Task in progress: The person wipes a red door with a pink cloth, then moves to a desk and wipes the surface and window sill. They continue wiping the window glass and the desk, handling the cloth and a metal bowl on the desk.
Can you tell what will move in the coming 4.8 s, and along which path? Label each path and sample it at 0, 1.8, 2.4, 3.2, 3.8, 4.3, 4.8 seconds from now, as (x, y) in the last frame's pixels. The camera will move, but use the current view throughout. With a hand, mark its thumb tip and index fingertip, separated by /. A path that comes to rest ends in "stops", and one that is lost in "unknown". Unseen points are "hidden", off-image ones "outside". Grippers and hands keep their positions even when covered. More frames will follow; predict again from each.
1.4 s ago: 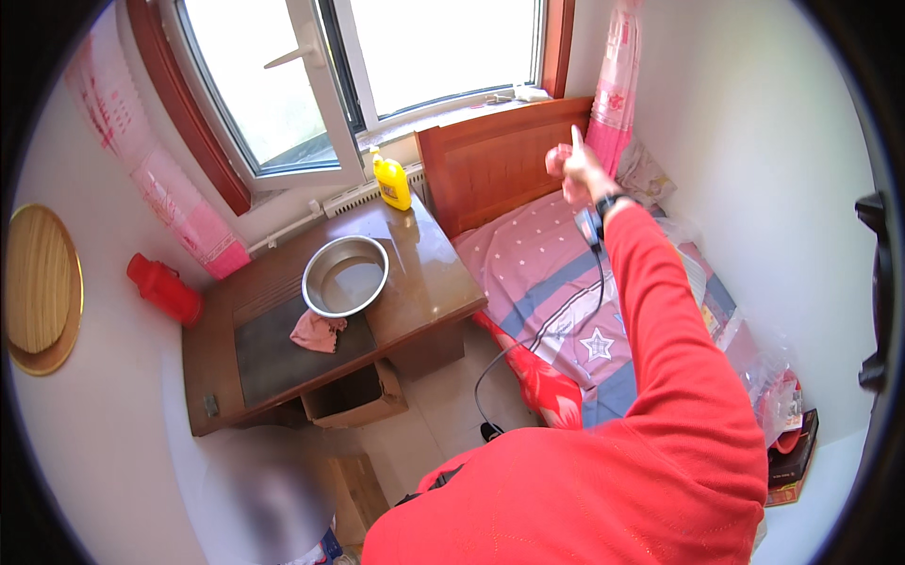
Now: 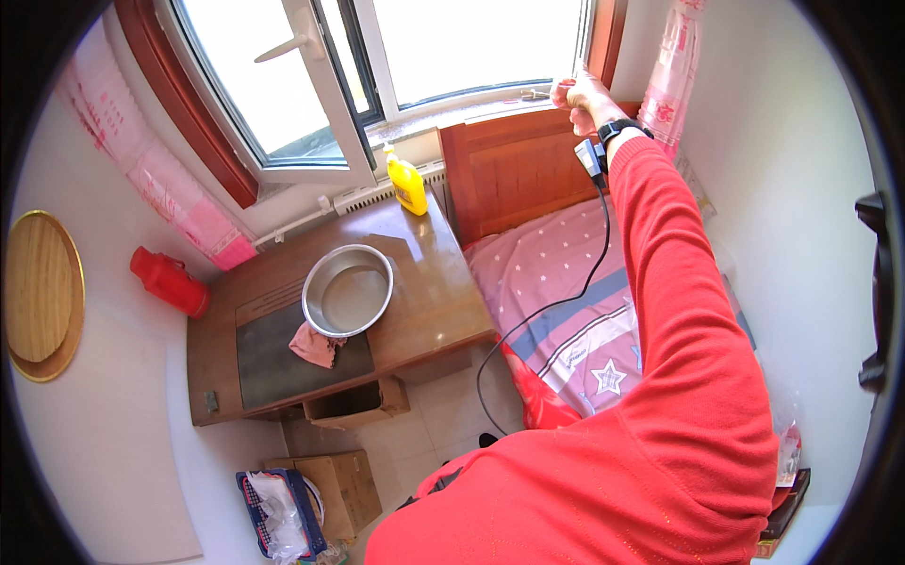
pink wiping cloth: (561, 93) hidden (453, 238) (418, 301) (419, 302) (398, 344) (415, 354)
left hand: outside (349, 562)/(335, 557) (298, 493)/(292, 479) (431, 318)/(428, 297) (406, 286)/(417, 287) (379, 301)/(402, 302) (403, 343)/(417, 335)

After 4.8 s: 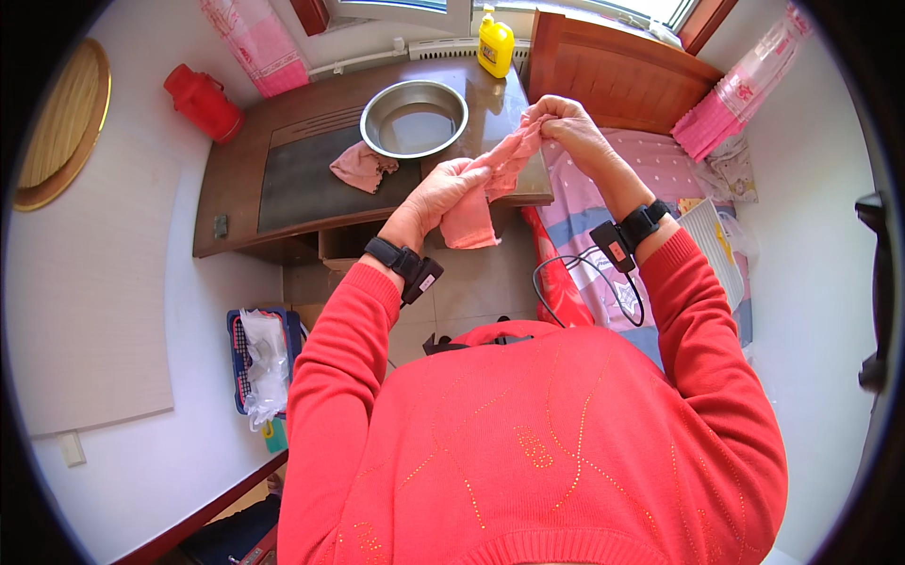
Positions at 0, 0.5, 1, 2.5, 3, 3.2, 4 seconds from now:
pink wiping cloth: (491, 178) (476, 146) (470, 170) (622, 176) (586, 197) (559, 194) (417, 138)
left hand: (487, 159)/(495, 162) (427, 134)/(454, 129) (461, 134)/(481, 138) (558, 172)/(560, 172) (576, 188)/(583, 191) (548, 158)/(554, 160) (414, 143)/(401, 120)
right hand: (540, 127)/(531, 123) (556, 148)/(556, 143) (550, 188)/(540, 160) (644, 148)/(637, 135) (621, 169)/(610, 156) (612, 197)/(605, 191) (618, 251)/(611, 243)

